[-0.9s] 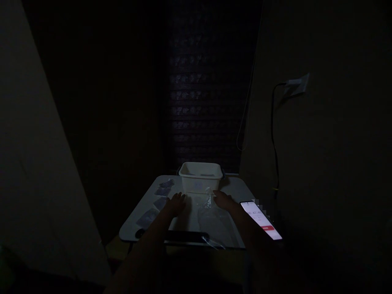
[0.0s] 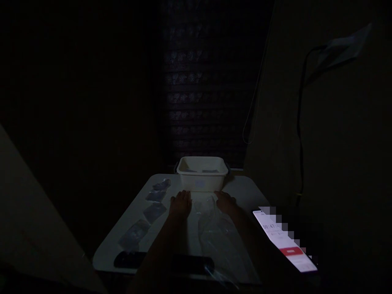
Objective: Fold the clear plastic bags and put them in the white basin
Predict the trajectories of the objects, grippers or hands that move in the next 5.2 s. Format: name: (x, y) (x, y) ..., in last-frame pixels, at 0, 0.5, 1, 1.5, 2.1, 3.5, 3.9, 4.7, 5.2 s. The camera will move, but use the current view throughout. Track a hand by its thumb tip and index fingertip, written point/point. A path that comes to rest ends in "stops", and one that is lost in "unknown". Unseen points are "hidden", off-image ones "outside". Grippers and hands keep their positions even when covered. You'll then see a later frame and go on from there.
clear plastic bag: (216, 230) (217, 234) (220, 235) (212, 235) (212, 231) (206, 228) (204, 228) (208, 228) (209, 225)
left hand: (190, 201)/(190, 193) (201, 217)/(199, 206) (214, 232)/(210, 214) (214, 232)/(209, 214) (193, 221)/(192, 210) (188, 215)/(188, 216) (183, 216)/(184, 214) unknown
right hand: (219, 200)/(214, 193) (224, 211)/(216, 206) (221, 215)/(214, 211) (217, 204)/(212, 199) (228, 213)/(221, 208) (222, 220)/(221, 218) (219, 220)/(215, 216) (222, 215)/(219, 216) (239, 210)/(231, 205)

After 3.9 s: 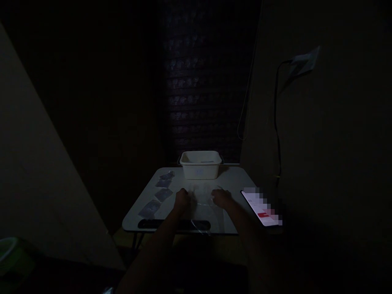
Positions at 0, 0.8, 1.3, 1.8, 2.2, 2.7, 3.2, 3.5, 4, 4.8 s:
clear plastic bag: (150, 208) (150, 208) (150, 208) (150, 208) (150, 208) (150, 208) (150, 208) (150, 208) (150, 208) (160, 192)
right hand: (215, 199)/(212, 197) (217, 195)/(215, 196) (231, 190)/(225, 187) (210, 205)/(210, 198) (214, 200)/(213, 200) (227, 199)/(226, 200) (221, 188)/(216, 186) (220, 196)/(216, 197) (222, 193)/(219, 195) (202, 194)/(199, 194)

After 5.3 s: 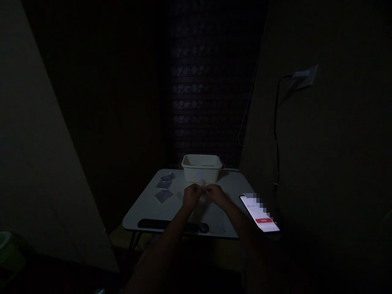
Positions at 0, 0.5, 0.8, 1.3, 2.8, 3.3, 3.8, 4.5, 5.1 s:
clear plastic bag: (203, 186) (206, 184) (204, 189) (203, 188) (206, 188) (207, 196) (208, 202) stops
clear plastic bag: (164, 195) (164, 195) (164, 195) (164, 195) (164, 195) (164, 195) (186, 189) (203, 189) (202, 191)
left hand: (201, 189)/(201, 191) (193, 188)/(194, 191) (199, 194)/(199, 189) (192, 189)/(192, 191) (175, 183)/(178, 183) (166, 202)/(165, 204) (185, 190)/(182, 193) (196, 186)/(195, 188) (190, 184)/(189, 188)
right hand: (204, 191)/(203, 194) (216, 188)/(215, 191) (209, 192)/(205, 193) (212, 188)/(208, 190) unknown

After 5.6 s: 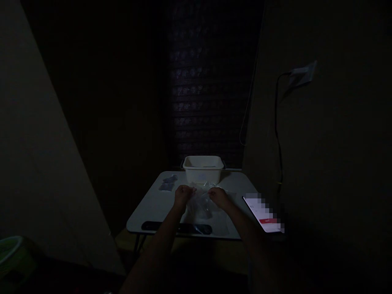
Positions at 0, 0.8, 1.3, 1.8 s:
left hand: (193, 188)/(189, 189) (185, 188)/(185, 190) (186, 186)/(186, 193) (175, 188)/(175, 190)
right hand: (211, 196)/(206, 195) (227, 191)/(223, 192) (225, 187)/(224, 193) (224, 191)/(222, 182)

